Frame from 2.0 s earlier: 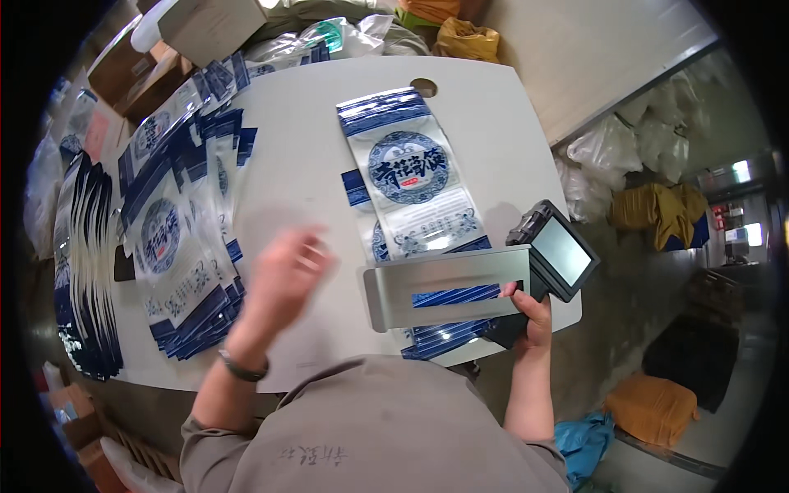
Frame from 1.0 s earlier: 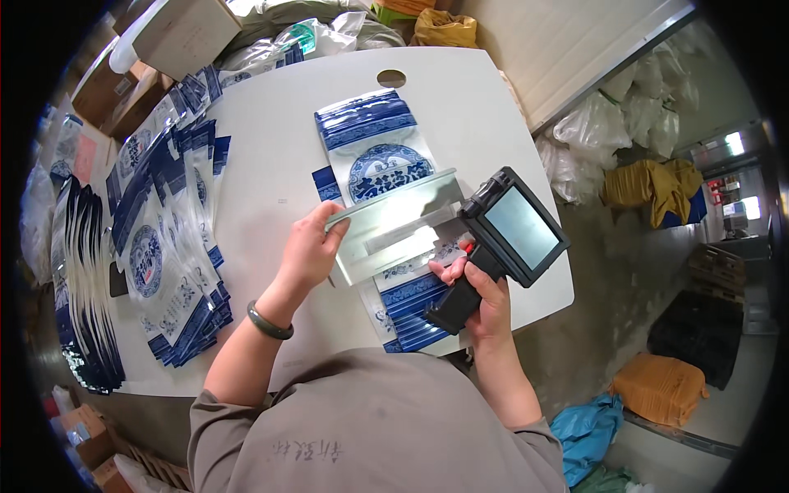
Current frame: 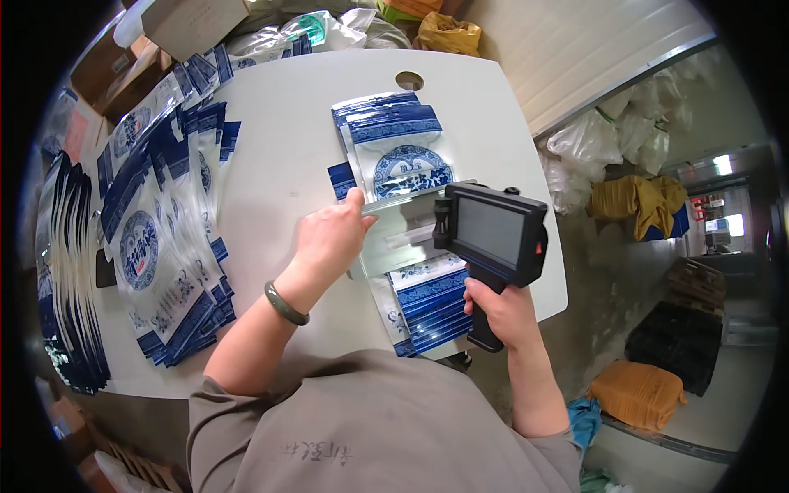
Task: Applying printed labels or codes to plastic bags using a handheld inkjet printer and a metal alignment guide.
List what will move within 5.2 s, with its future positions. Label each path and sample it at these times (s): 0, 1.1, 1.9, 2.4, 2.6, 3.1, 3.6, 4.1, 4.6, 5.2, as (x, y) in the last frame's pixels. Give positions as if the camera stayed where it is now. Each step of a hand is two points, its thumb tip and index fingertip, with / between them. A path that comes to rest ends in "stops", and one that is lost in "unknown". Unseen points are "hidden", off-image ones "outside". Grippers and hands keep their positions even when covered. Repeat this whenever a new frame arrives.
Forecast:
black handheld inkjet printer: (493, 246) (555, 240) (538, 262) (546, 260) (541, 263) (540, 260) (540, 262) (542, 266) (540, 266) (530, 258)
slotted metal alignment guide: (404, 233) (416, 230) (424, 286) (447, 284) (438, 287) (444, 299) (438, 310) (437, 301) (412, 232) (409, 230)
blue and white printed plastic bag: (412, 187) (412, 187) (396, 197) (395, 213) (385, 212) (140, 264) (144, 257) stops
blue and white printed plastic bag: hidden hidden hidden hidden (436, 212) (436, 212) (424, 199) (419, 191) stops
left hand: (369, 220)/(352, 210) (364, 214)/(356, 212) (354, 161)/(335, 172) (340, 168)/(340, 171) (322, 174)/(321, 174) (97, 244)/(86, 243) (402, 250)/(415, 214) (384, 279)/(384, 265) (364, 216)/(358, 210) (364, 216)/(348, 206)
right hand: (470, 282)/(470, 272) (528, 250)/(523, 251) (505, 288)/(504, 268) (522, 286)/(512, 278) (512, 289)/(509, 275) (516, 293)/(505, 284) (517, 299)/(514, 271) (515, 297)/(512, 271) (523, 285)/(512, 263) (505, 286)/(501, 269)

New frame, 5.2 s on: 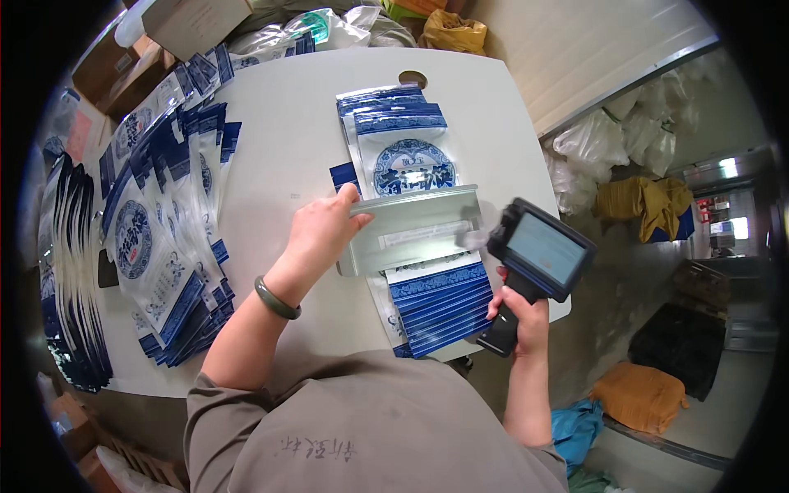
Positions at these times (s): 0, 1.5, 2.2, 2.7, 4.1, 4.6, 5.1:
black handheld inkjet printer: (534, 261) (551, 265) (539, 263) (548, 266) (518, 248) (516, 254) (506, 247)
slotted metal alignment guide: (411, 230) (441, 271) (434, 290) (452, 291) (368, 218) (418, 227) (412, 231)
blue and white printed plastic bag: (417, 185) (417, 185) (401, 192) (152, 248) stops
left hand: (365, 216)/(349, 206) (385, 242)/(379, 235) (363, 172)/(347, 172) (115, 254)/(110, 235) (307, 220)/(305, 228) (372, 216)/(356, 209) (372, 217)/(357, 206)
right hand: (508, 289)/(504, 271) (525, 273)/(516, 267) (508, 286)/(503, 271) (521, 286)/(511, 280) (480, 271)/(479, 243) (479, 281)/(480, 253) (475, 278)/(471, 256)

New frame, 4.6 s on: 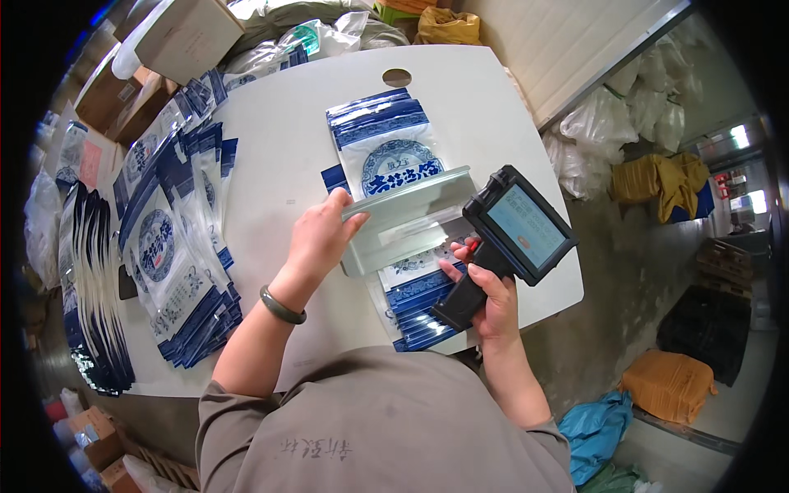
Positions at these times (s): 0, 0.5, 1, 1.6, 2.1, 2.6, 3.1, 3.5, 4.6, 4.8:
black handheld inkjet printer: (509, 239) (497, 233) (451, 239) (478, 217) (566, 269) (556, 276) (555, 278) (563, 277) (552, 274) (549, 274)
slotted metal alignment guide: (409, 222) (404, 226) (388, 230) (403, 227) (444, 232) (441, 295) (444, 301) (458, 304) (412, 231) (415, 228)
blue and white printed plastic bag: (403, 179) (403, 179) (403, 179) (403, 179) (403, 179) (403, 179) (392, 205) (277, 195) (159, 265) (159, 265)
left hand: (362, 215)/(347, 210) (364, 216)/(349, 207) (370, 216)/(354, 207) (371, 211)/(357, 207) (371, 227)/(367, 227) (371, 279)/(365, 278) (363, 180)/(338, 187) (214, 196)/(191, 179) (363, 224)/(357, 222) (364, 217)/(351, 212)
right hand: (472, 270)/(472, 242) (466, 267)/(463, 246) (442, 289)/(444, 279) (469, 261)/(475, 262) (543, 278)/(520, 262) (515, 292)/(520, 264) (516, 294)/(514, 269) (532, 292)/(520, 286) (532, 282)/(516, 268) (528, 282)/(511, 271)

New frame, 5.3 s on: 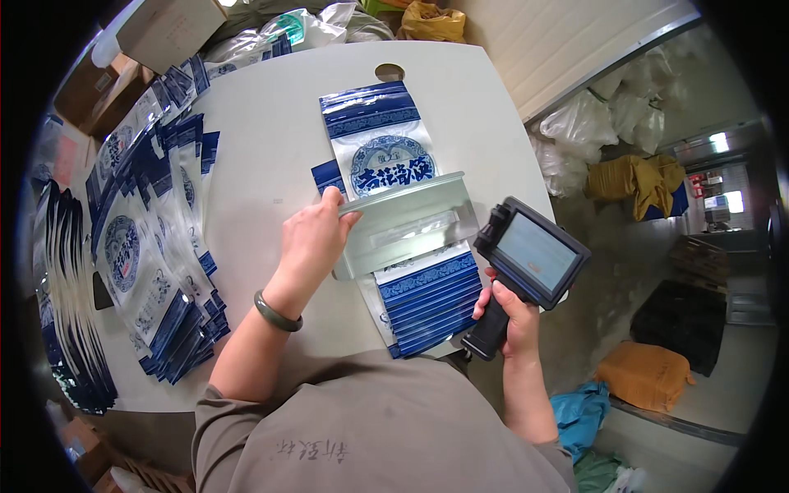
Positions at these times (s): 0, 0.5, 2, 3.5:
black handheld inkjet printer: (524, 264) (437, 247) (536, 273) (549, 266)
slotted metal alignment guide: (406, 226) (374, 232) (429, 314) (453, 301)
blue and white printed plastic bag: (396, 182) (396, 182) (394, 194) (141, 286)
left hand: (354, 214)/(336, 207) (357, 215)/(343, 211) (364, 173)/(328, 171) (272, 263)/(267, 248)
right hand: (498, 284)/(492, 270) (425, 296)/(428, 286) (501, 302)/(496, 283) (521, 292)/(513, 292)

